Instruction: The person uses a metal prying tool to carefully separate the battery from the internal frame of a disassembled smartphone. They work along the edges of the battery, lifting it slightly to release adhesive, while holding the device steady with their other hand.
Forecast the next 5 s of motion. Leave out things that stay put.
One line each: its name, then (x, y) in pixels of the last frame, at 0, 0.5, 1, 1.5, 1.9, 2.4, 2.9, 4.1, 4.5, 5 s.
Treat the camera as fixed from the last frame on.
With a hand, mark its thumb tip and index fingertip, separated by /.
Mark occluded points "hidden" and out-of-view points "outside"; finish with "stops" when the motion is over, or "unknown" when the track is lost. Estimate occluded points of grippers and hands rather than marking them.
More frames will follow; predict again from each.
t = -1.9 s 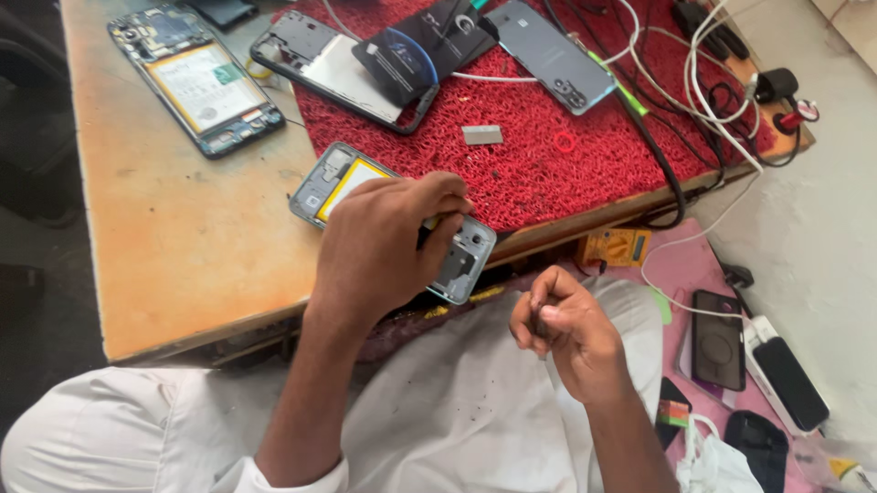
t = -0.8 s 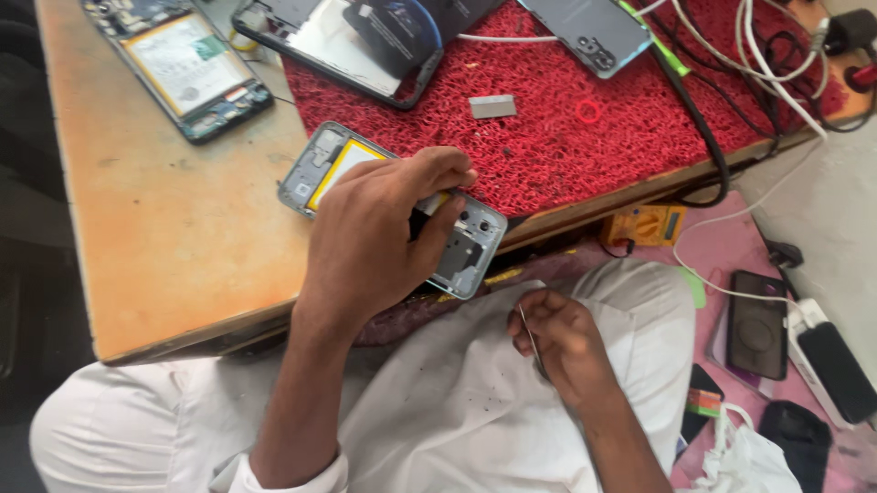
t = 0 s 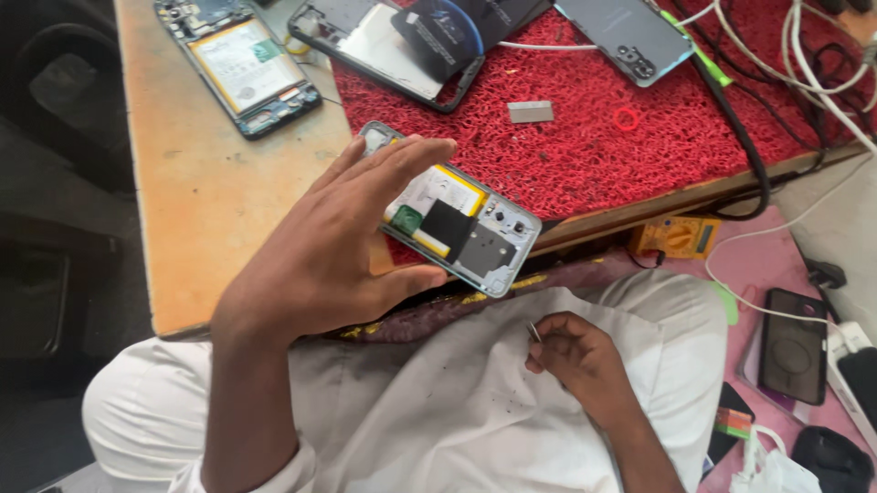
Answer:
opened silver smartphone with yellow-edged battery: (436, 210) (439, 172) (434, 161) (432, 158) (434, 158) (438, 159) (439, 159) (435, 158) stops
metal tweezers used for prying: (540, 341) (605, 263) (583, 215) (579, 218) (577, 221) (588, 226) (583, 231) (576, 234) (577, 219) (603, 213)
left hand: (440, 282)/(447, 143) (469, 224)/(400, 95) (468, 216)/(375, 92) (467, 214)/(376, 91) (468, 216)/(374, 89) (467, 217)/(374, 87) (469, 216)/(372, 89) (472, 212)/(375, 94) (462, 210)/(372, 92) (461, 208)/(372, 93)
right hand: (536, 352)/(535, 337) (595, 274)/(594, 251) (575, 229)/(574, 207) (573, 228)/(567, 204) (569, 228)/(559, 208) (566, 235)/(558, 213) (558, 231)/(558, 214) (565, 238)/(564, 223) (568, 218)/(570, 201) (583, 216)/(594, 199)

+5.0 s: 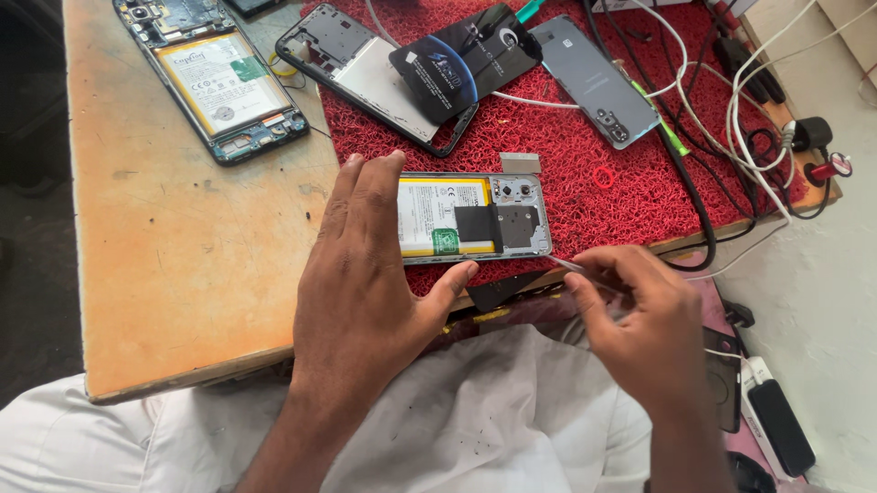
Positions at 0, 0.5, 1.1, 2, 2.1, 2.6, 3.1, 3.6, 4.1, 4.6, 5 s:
right hand: (573, 279)/(583, 264) (574, 268)/(580, 252) (561, 272)/(565, 255) (573, 266)/(573, 256) (571, 266)/(573, 254) (577, 263)/(575, 246) (571, 273)/(577, 252) (573, 268)/(576, 257) (569, 280)/(566, 257) (570, 274)/(575, 257) (573, 275)/(578, 251)

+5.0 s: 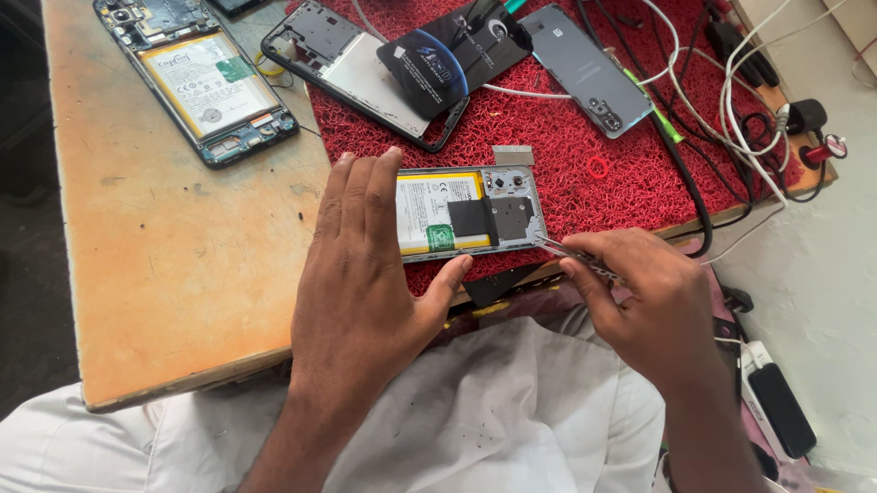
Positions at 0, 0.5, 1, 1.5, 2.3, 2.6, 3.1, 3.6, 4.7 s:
metal tweezers used for prying: (582, 257) (581, 258) (573, 265) (591, 262) (580, 265) (573, 261) (582, 250) (588, 251) (594, 236)
left hand: (461, 261)/(384, 148) (462, 261)/(386, 149) (460, 262)/(384, 148) (460, 263)/(383, 152) (459, 262)/(385, 148) (459, 262)/(383, 149) (452, 260)/(384, 153) (454, 268)/(383, 159) (460, 280)/(388, 162)
right hand: (566, 265)/(570, 241) (567, 264)/(573, 245) (565, 264)/(567, 250) (569, 266)/(575, 242) (562, 261)/(561, 243) (568, 258)/(565, 240) (571, 244)/(574, 223) (570, 250)/(579, 228) (578, 235)/(572, 218)

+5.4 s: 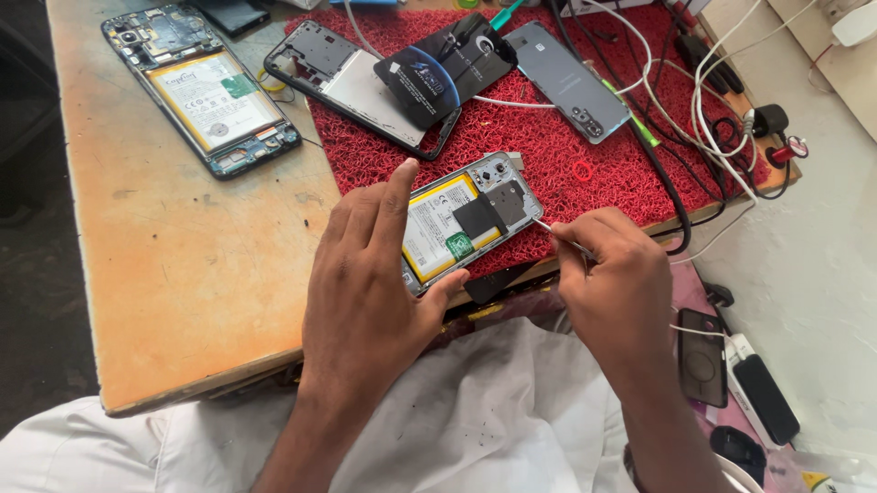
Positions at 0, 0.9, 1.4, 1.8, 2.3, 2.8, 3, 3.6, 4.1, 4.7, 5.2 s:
opened silver smartphone with yellow-edged battery: (445, 227) (448, 226) (449, 228) (451, 229) (450, 229) (452, 229) (453, 231) (462, 233) stops
metal tweezers used for prying: (571, 244) (574, 243) (575, 240) (577, 240) (576, 241) (582, 233) (583, 237) (584, 263) (586, 255) (583, 264) (586, 263)
right hand: (559, 237)/(559, 229) (555, 242)/(564, 220) (560, 238)/(562, 226) (557, 240)/(565, 227) (556, 238)/(561, 227) (553, 234)/(553, 218) (555, 233)/(555, 226) (564, 260)/(570, 249) (563, 250)/(568, 240) (557, 258)/(569, 246) (566, 256)/(567, 242)

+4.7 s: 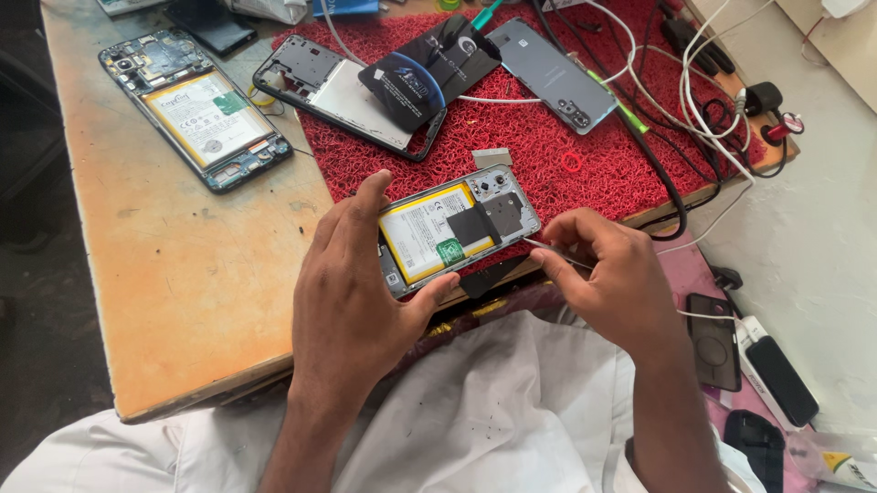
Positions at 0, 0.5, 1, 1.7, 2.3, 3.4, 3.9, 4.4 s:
metal tweezers used for prying: (565, 257) (568, 256) (571, 292) (592, 319) (585, 327) (597, 335) (575, 340) (579, 328)
right hand: (539, 253)/(550, 240) (548, 250)/(548, 236) (562, 301)/(561, 286) (580, 326)/(575, 313) (594, 318)/(585, 311) (599, 331)/(590, 325) (564, 324)/(560, 299) (600, 311)/(582, 309)

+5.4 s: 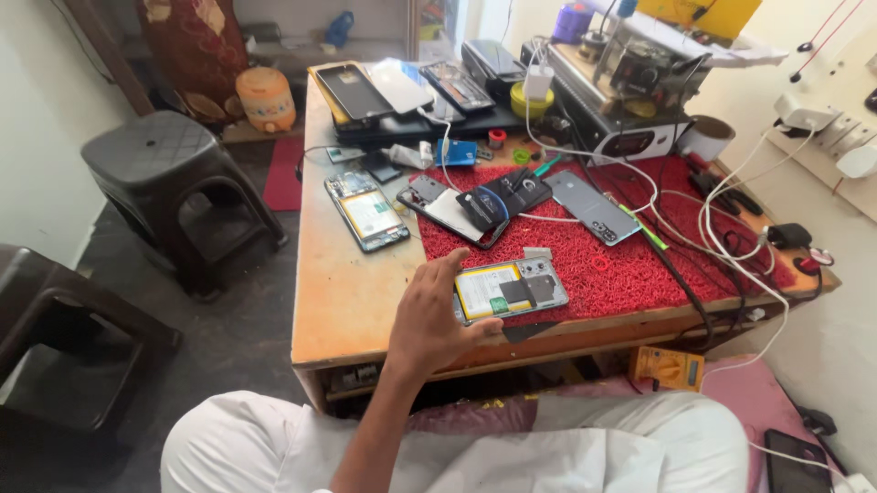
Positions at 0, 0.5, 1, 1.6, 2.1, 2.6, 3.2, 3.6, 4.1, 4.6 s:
opened silver smartphone with yellow-edged battery: (496, 293) (486, 270) (480, 262) (468, 261) (465, 265) (462, 258) stops
metal tweezers used for prying: (548, 412) (529, 449) (606, 358) (553, 279) (549, 289) (543, 292) (541, 293) (536, 290) (535, 291) (547, 282)
left hand: (500, 324)/(462, 248) (488, 303)/(449, 230) (484, 296)/(449, 229) (471, 295)/(436, 232) (467, 301)/(431, 237) (466, 293)/(429, 230) stops
right hand: (502, 469)/(500, 471) (523, 464)/(513, 438) (590, 372)/(584, 347) (553, 284)/(547, 271) (558, 297)/(545, 277) (555, 297)/(544, 281) (557, 301)/(538, 277) (552, 293)/(533, 274) (550, 294)/(532, 275) (548, 292)/(541, 272)

